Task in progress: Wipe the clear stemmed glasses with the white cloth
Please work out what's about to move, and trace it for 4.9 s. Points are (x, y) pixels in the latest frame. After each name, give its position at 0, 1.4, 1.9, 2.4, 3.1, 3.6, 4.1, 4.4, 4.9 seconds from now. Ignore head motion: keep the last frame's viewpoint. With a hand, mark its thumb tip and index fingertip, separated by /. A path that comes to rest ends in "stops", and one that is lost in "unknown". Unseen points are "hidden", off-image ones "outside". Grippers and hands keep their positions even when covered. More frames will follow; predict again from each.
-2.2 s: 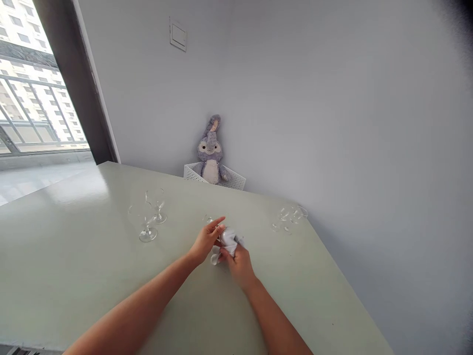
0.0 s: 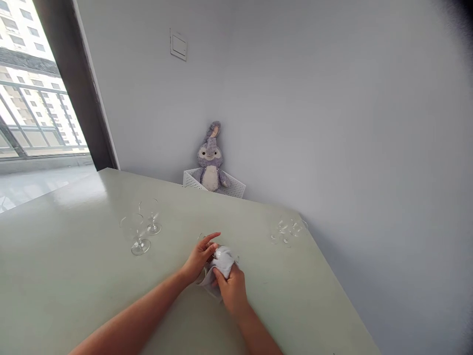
white cloth: (221, 264) (229, 247) (226, 246) (220, 261) (250, 309) stops
clear stemmed glass: (217, 251) (223, 260) (221, 257) (203, 226) (252, 252) (277, 235) (270, 231) (266, 229) (266, 229)
left hand: (218, 243)/(222, 235) (222, 264)/(219, 276) (212, 263)/(214, 265) (200, 245)/(201, 245) (232, 264)/(235, 256) (236, 281)/(239, 283) (211, 285)/(214, 270) (174, 244)/(164, 235) (166, 221)/(146, 226)
right hand: (216, 267)/(216, 266) (233, 277)/(228, 256) (240, 245)/(228, 241) (211, 272)/(214, 266) (239, 257)/(238, 251) (268, 239)/(269, 237) unknown

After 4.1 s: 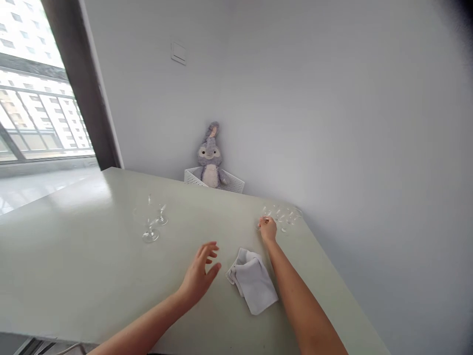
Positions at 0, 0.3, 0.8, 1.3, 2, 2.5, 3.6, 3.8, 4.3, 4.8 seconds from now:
white cloth: (253, 280) (253, 280) (253, 280) (242, 270) (239, 266) (210, 255) (215, 254) (217, 241) (230, 246) (252, 237)
clear stemmed glass: (157, 209) (157, 209) (157, 209) (183, 208) (209, 222) (214, 229) (217, 233) (216, 236) (235, 236) (234, 238)
left hand: (217, 263)/(219, 251) (182, 230)/(172, 224) (173, 213)/(154, 218) (182, 219)/(181, 216) (199, 216)/(198, 220) (208, 222)/(207, 226) (219, 233)/(222, 218) (217, 228)/(221, 220) (221, 239)/(221, 229) (222, 245)/(218, 253)

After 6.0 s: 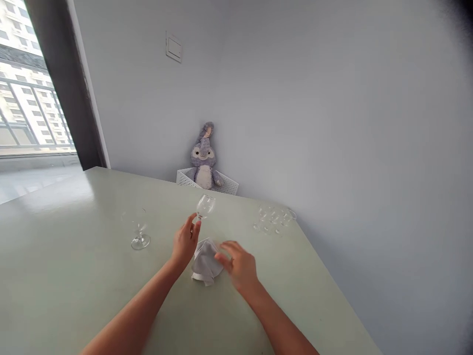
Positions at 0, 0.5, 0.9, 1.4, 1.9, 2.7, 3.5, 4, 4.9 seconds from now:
white cloth: (206, 261) (206, 261) (206, 261) (206, 261) (199, 265) (242, 256) (220, 247) (229, 243) (228, 243)
clear stemmed glass: (205, 208) (252, 231) (268, 227) (263, 226) stops
clear stemmed glass: (137, 229) (137, 229) (137, 229) (137, 229) (137, 229) (186, 217) (215, 241) (224, 240) (219, 248)
left hand: (199, 224)/(199, 217) (225, 253)/(230, 234) (224, 254)/(230, 240) (225, 249)/(233, 243) (140, 237)/(111, 232) (185, 227)/(187, 221) (206, 239)/(217, 235) (213, 247)/(217, 237) (209, 255)/(204, 263)
right hand: (220, 254)/(220, 247) (240, 239)/(239, 238) (266, 233)/(267, 233) (267, 242)/(270, 238) (200, 274)/(205, 265) (253, 228)/(244, 226) (226, 238)/(221, 244) (226, 243)/(223, 246) (227, 261)/(224, 258)

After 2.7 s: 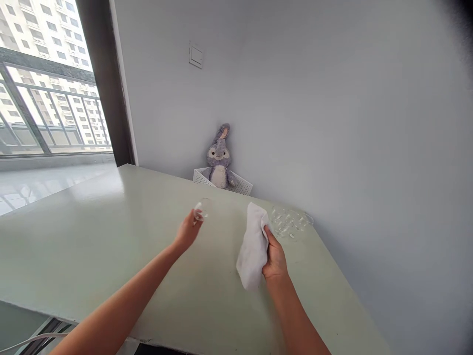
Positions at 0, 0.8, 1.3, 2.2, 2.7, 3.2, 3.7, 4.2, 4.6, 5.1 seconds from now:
white cloth: (253, 247) (233, 234) (243, 232) (241, 231) (228, 222) (237, 218) (227, 222) (222, 235) (218, 229) (216, 248)
clear stemmed glass: (201, 211) (227, 236) (236, 235) (231, 242) (225, 234) (235, 229) (225, 223) (214, 229) (202, 222) (200, 221)
left hand: (200, 220)/(202, 215) (219, 233)/(229, 230) (226, 242)/(230, 232) (221, 248)/(217, 255) (220, 241)/(213, 246) (225, 238)/(221, 246) (218, 238)/(222, 242) (219, 223)/(218, 219) (208, 216)/(202, 214) (214, 227)/(195, 213)
right hand: (265, 227)/(256, 224) (238, 234)/(233, 239) (238, 238)/(235, 242) (238, 255)/(235, 252) (236, 250)/(231, 236) (249, 215)/(243, 221) (224, 232)/(225, 228) (221, 238)/(218, 240) (215, 247)/(218, 233) (218, 261)/(225, 247)

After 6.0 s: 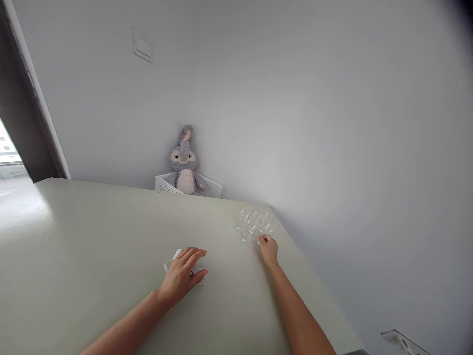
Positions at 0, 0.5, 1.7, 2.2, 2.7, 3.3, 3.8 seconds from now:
clear stemmed glass: (246, 228) (246, 228) (246, 228) (246, 228) (246, 228) (216, 226) (181, 218)
right hand: (261, 236)/(259, 237) (256, 234)/(257, 233) (258, 257)/(256, 254) (257, 257)/(255, 255) (252, 245)/(255, 238) (213, 236)/(212, 228) unknown

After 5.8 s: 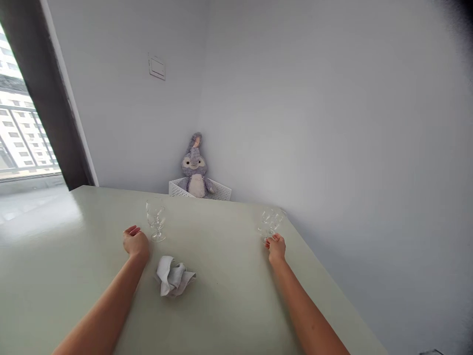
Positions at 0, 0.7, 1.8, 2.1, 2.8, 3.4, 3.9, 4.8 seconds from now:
clear stemmed glass: (156, 225) (153, 221) (147, 222) stops
clear stemmed glass: (270, 230) (211, 231) (138, 240) stops
clear stemmed glass: (265, 221) (265, 221) (266, 221) (261, 219) (176, 213) (167, 214) stops
clear stemmed glass: (278, 220) (278, 220) (278, 220) (278, 220) (278, 220) (278, 220) (277, 223) (170, 223)
left hand: (143, 235)/(137, 227) (157, 231)/(155, 232) (144, 245)/(129, 240) (136, 247)/(135, 247) (137, 249)/(137, 247) (139, 250)/(134, 244) (138, 251)/(132, 241) (131, 256)/(126, 244)
right hand: (269, 238)/(273, 236) (205, 238)/(206, 236) (258, 232)/(262, 226) (253, 225)/(256, 224) (172, 226)/(172, 223) (190, 229)/(192, 222) (272, 231)/(277, 228) (166, 235)/(166, 233)

